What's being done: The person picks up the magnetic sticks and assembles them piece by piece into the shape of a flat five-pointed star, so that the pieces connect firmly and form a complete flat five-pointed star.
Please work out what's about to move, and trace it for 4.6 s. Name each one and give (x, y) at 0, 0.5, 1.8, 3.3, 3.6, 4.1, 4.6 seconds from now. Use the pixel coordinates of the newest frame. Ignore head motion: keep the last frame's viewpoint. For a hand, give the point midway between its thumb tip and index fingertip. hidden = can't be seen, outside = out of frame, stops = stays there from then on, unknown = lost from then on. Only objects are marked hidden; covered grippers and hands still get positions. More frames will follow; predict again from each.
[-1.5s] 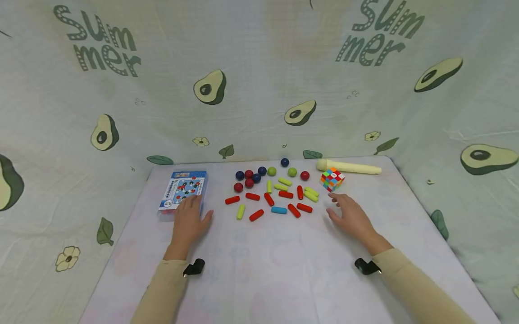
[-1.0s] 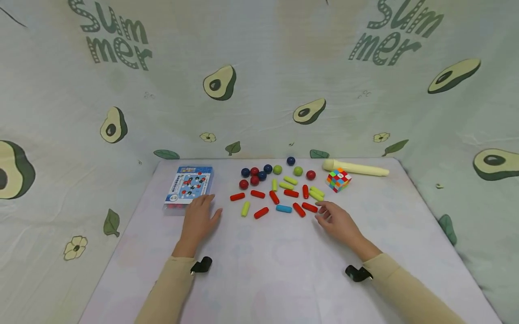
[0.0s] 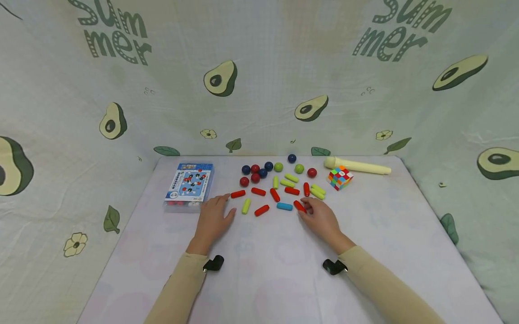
red magnetic stick: (299, 207) (300, 207) (303, 218) (303, 217) (303, 217) (302, 219) (300, 220)
red magnetic ball: (255, 178) (255, 178) (255, 178) (256, 177) (256, 176) (258, 179) (267, 189)
left hand: (232, 204) (238, 202) (254, 180) (256, 177) (257, 177) (258, 181) (269, 191)
right hand: (302, 209) (300, 211) (302, 220) (301, 219) (301, 220) (301, 221) (298, 224)

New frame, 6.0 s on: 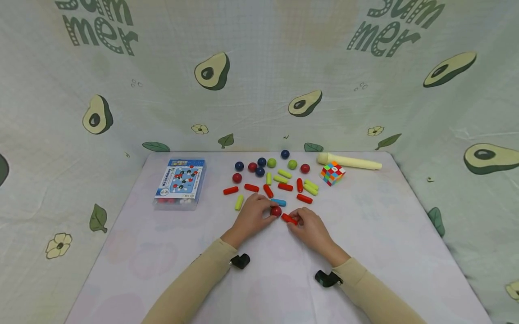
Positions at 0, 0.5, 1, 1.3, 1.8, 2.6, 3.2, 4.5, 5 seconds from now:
red magnetic stick: hidden hidden (257, 205) (257, 206) (259, 207) (266, 214) (268, 215) (271, 212) (272, 212)
left hand: (279, 213) (280, 213) (266, 203) (261, 206) (262, 209) (272, 218) stops
right hand: (291, 224) (289, 222) (289, 221) (289, 221) (289, 221) (289, 221) (288, 218) (288, 215) (293, 205)

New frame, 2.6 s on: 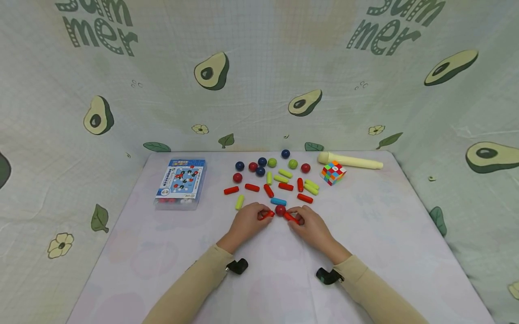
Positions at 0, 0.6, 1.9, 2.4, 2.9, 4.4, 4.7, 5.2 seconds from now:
red magnetic ball: (306, 167) (306, 167) (306, 167) (306, 167) (306, 167) (304, 170) (299, 176) (294, 194)
right hand: (289, 220) (288, 218) (289, 215) (293, 205) (309, 176) (306, 170) (301, 176) (295, 197)

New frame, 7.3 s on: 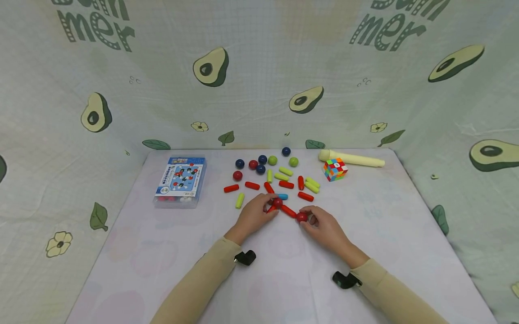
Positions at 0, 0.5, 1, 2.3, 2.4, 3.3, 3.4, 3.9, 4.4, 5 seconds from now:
red magnetic ball: (238, 176) (238, 176) (238, 176) (238, 176) (238, 175) (235, 175) (235, 175) (236, 180) (248, 194) (256, 203)
left hand: (280, 206) (279, 206) (279, 206) (239, 175) (238, 175) (237, 175) (236, 175) (238, 181) (250, 196) (258, 205)
right hand: (303, 220) (302, 221) (297, 221) (296, 221) (296, 221) (295, 221) (295, 221) (288, 212) (277, 208) (276, 204)

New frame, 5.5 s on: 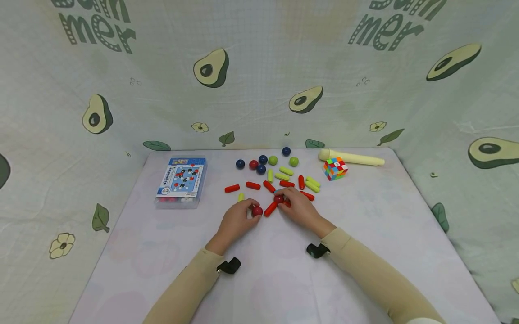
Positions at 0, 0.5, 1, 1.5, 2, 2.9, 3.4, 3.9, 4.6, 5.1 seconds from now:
red magnetic stick: (307, 196) (307, 196) (307, 196) (307, 196) (307, 196) (307, 196) (307, 195) (308, 201) (311, 215) (305, 225)
left hand: (260, 214) (264, 220) (264, 217) (266, 221) stops
right hand: (278, 202) (278, 202) (289, 209) (297, 214) (296, 216) (298, 211) (309, 199) (309, 205) (310, 217) (308, 228)

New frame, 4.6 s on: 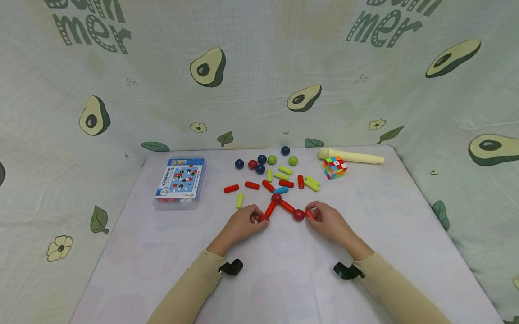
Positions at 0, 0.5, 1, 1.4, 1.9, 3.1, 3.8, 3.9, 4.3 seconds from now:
red magnetic ball: (298, 215) (298, 215) (297, 213) (297, 213) (298, 213) (299, 210) (300, 204) stops
red magnetic stick: (310, 214) (305, 225) (301, 223) (302, 228) (302, 230) (304, 226) (305, 221) stops
lime green magnetic stick: (240, 201) (240, 201) (240, 201) (240, 201) (240, 201) (245, 207) (258, 218) (259, 219) (262, 222)
left hand: (266, 223) (266, 223) (266, 223) (266, 223) (260, 216) (245, 210) (257, 225) (259, 226) (262, 222)
right hand: (309, 217) (308, 227) (306, 227) (303, 220) (300, 216) (298, 212) (298, 207) stops

